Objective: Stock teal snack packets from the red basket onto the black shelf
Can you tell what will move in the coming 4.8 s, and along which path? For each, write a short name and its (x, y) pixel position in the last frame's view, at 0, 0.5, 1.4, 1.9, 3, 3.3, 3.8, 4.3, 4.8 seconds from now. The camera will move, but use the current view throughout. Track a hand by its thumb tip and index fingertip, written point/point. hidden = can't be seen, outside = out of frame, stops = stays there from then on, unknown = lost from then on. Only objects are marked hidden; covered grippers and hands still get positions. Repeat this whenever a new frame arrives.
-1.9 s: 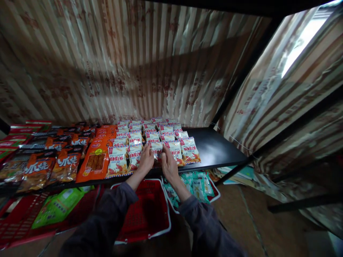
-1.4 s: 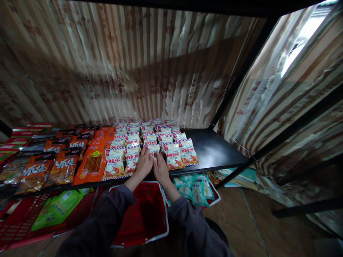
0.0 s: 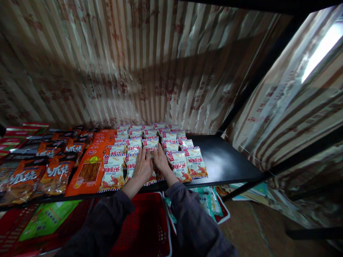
left hand: (150, 160)/(150, 150) (149, 147)/(147, 141) (149, 139)/(151, 137) (148, 139)/(150, 136) (166, 161)/(166, 154) (174, 169)/(172, 157) (170, 166)/(166, 152) (168, 164)/(162, 152) (169, 162)/(167, 150)
right hand: (155, 148)/(157, 142) (154, 141)/(157, 137) (155, 136)/(153, 134) (155, 136)/(152, 133) (195, 154)/(191, 148) (190, 168)/(186, 161) (182, 160)/(181, 155) (176, 157)/(175, 154) (176, 146)/(176, 142)

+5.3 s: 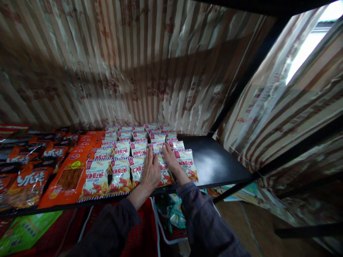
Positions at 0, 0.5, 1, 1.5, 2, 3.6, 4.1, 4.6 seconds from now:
left hand: (157, 164)/(159, 155) (161, 165)/(161, 154) (165, 163)/(161, 152) (163, 162)/(160, 152) (163, 162)/(160, 152) (148, 136)/(145, 135) (155, 142)/(151, 135) (184, 191)/(184, 175)
right hand: (164, 145)/(163, 142) (165, 139)/(163, 139) (162, 136)/(161, 136) (162, 135)/(160, 137) (162, 132)/(159, 135) (162, 129)/(158, 133) unknown

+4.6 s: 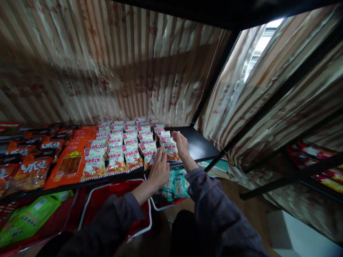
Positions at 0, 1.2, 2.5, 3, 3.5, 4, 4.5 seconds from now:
left hand: (166, 163)/(166, 153) (165, 140)/(159, 136) (172, 145)/(169, 138) (166, 133)/(160, 128) (161, 128)/(156, 124) stops
right hand: (178, 132)/(171, 133) (172, 132)/(168, 130) (171, 129)/(166, 128) unknown

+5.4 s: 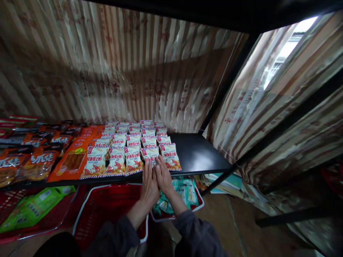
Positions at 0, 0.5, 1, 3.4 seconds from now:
left hand: (156, 179)/(156, 166) (152, 173)/(153, 161) (151, 175)/(152, 163) (179, 228)/(184, 228)

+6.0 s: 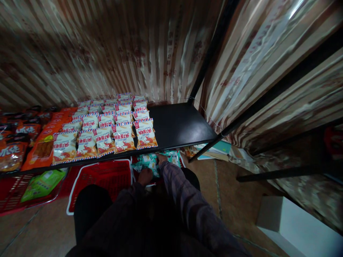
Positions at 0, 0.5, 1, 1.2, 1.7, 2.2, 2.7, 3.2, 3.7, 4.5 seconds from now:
teal snack packet: hidden (155, 164) (163, 168) (163, 165) (159, 161) (155, 161) (161, 165) (160, 157) (159, 152) (156, 142)

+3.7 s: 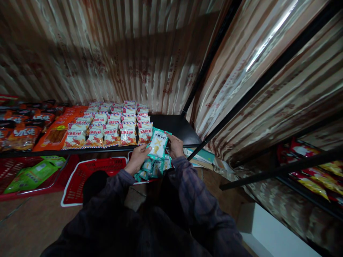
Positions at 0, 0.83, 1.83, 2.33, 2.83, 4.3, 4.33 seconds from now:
teal snack packet: (158, 144) (157, 137) (155, 141) (155, 145) (156, 143) (177, 140) (175, 140)
left hand: (154, 148)/(153, 146) (154, 142)/(151, 139) (145, 128)/(148, 130) (145, 130)/(147, 134) (149, 129)/(146, 132) (174, 130)/(172, 131) (173, 131)/(171, 130)
right hand: (167, 134)/(168, 136) (162, 146)/(161, 144) (160, 163)/(155, 154) (158, 157)/(161, 161) (167, 154)/(167, 155) (173, 144)/(178, 138) (175, 143)/(178, 138)

